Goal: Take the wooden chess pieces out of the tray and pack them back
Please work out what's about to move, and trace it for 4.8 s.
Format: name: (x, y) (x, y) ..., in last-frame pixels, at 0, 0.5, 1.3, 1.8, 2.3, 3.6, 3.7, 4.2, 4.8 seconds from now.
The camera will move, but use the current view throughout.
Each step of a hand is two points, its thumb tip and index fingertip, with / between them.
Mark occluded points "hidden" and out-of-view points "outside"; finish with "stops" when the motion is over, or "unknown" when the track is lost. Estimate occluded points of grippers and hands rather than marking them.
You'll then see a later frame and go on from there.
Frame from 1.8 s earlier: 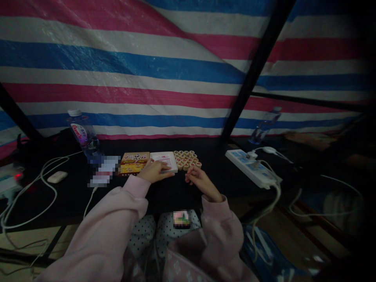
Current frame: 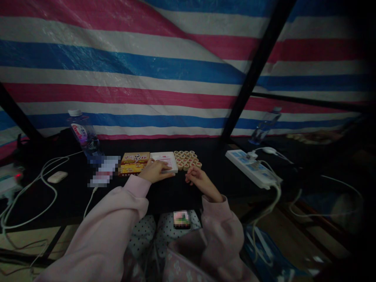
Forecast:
round wooden chess piece: hidden hidden (198, 165) (201, 162) (160, 154) (153, 156) stops
left hand: (175, 175)/(172, 169) (175, 175)/(172, 169) (157, 181)/(155, 168) stops
right hand: (184, 173)/(189, 174) (184, 173)/(189, 174) (196, 169)/(198, 165) (200, 162)/(203, 161) (160, 153)/(160, 152) (157, 155)/(156, 153) (162, 153)/(160, 150) (195, 162)/(194, 157) (190, 168)/(194, 166)

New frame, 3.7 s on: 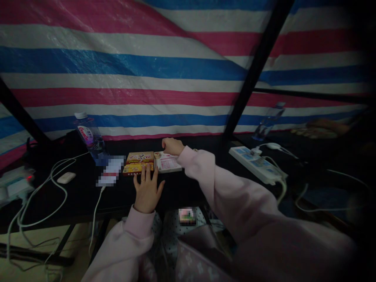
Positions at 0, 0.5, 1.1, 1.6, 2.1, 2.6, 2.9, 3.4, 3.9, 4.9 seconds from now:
round wooden chess piece: (196, 165) (196, 165) (196, 164) (198, 167) (188, 154) (161, 151) (161, 153) stops
right hand: (166, 152)/(164, 149) (199, 160)/(198, 156) (195, 166)/(198, 164) (197, 172)/(198, 163) (187, 161)/(183, 153) (165, 157)/(158, 150) (164, 157)/(159, 149) (166, 157)/(162, 147) (198, 162)/(194, 155) (190, 168)/(191, 162)

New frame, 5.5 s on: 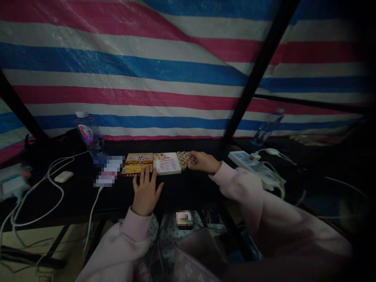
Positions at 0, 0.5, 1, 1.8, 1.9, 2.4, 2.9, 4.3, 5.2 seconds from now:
round wooden chess piece: (190, 164) (168, 153) (166, 154) stops
round wooden chess piece: (183, 167) hidden hidden (184, 167) (184, 166) (184, 166) (185, 164) (171, 154) (170, 155)
right hand: (190, 166)/(189, 159) (168, 157)/(167, 151) (169, 158)/(168, 153) (187, 171)/(187, 165) (186, 171)/(187, 164) (182, 169)/(184, 162) (184, 168)/(183, 160) (174, 159)/(170, 154) (171, 159)/(173, 151)

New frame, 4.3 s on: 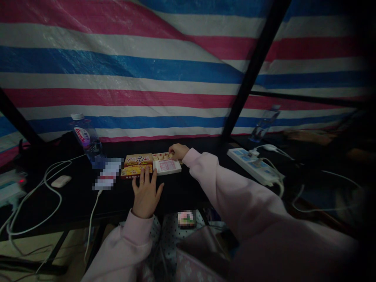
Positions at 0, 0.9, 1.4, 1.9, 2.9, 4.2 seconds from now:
round wooden chess piece: hidden hidden (198, 161) (199, 161) (176, 153) (155, 159)
right hand: (173, 159)/(170, 154) (170, 159)/(172, 151) (179, 149)/(182, 147) (200, 165)/(199, 158) (180, 161)/(175, 155) (158, 162)/(154, 156)

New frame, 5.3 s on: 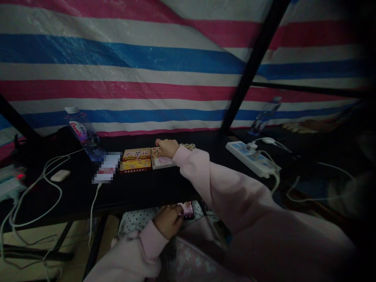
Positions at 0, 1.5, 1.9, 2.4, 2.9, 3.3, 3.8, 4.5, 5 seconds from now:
round wooden chess piece: hidden (192, 154) (171, 152) (160, 154) stops
left hand: (181, 217)/(185, 215) (162, 179)/(160, 164) (162, 179)/(160, 164) unknown
right hand: (158, 154)/(157, 146) (190, 155)/(192, 152) (170, 154)/(169, 150) (162, 157)/(160, 152) (161, 157)/(162, 151) (185, 156)/(186, 149) (185, 157)/(188, 152) (185, 156)/(186, 152) (184, 155)/(185, 150)

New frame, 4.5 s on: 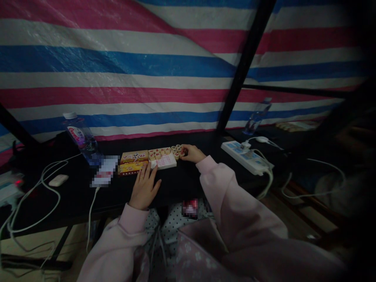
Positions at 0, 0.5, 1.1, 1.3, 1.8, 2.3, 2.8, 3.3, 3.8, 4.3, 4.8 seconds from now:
round wooden chess piece: (182, 154) (182, 150) (164, 153) stops
right hand: (181, 157)/(182, 153) (181, 155)/(181, 150) (164, 157)/(164, 154) (163, 157)/(164, 154) (163, 157)/(164, 153) (162, 156)/(164, 153) (163, 156)/(164, 154) (164, 155)/(163, 155) (168, 151)/(165, 151) (180, 158)/(178, 152) (176, 157)/(176, 152)

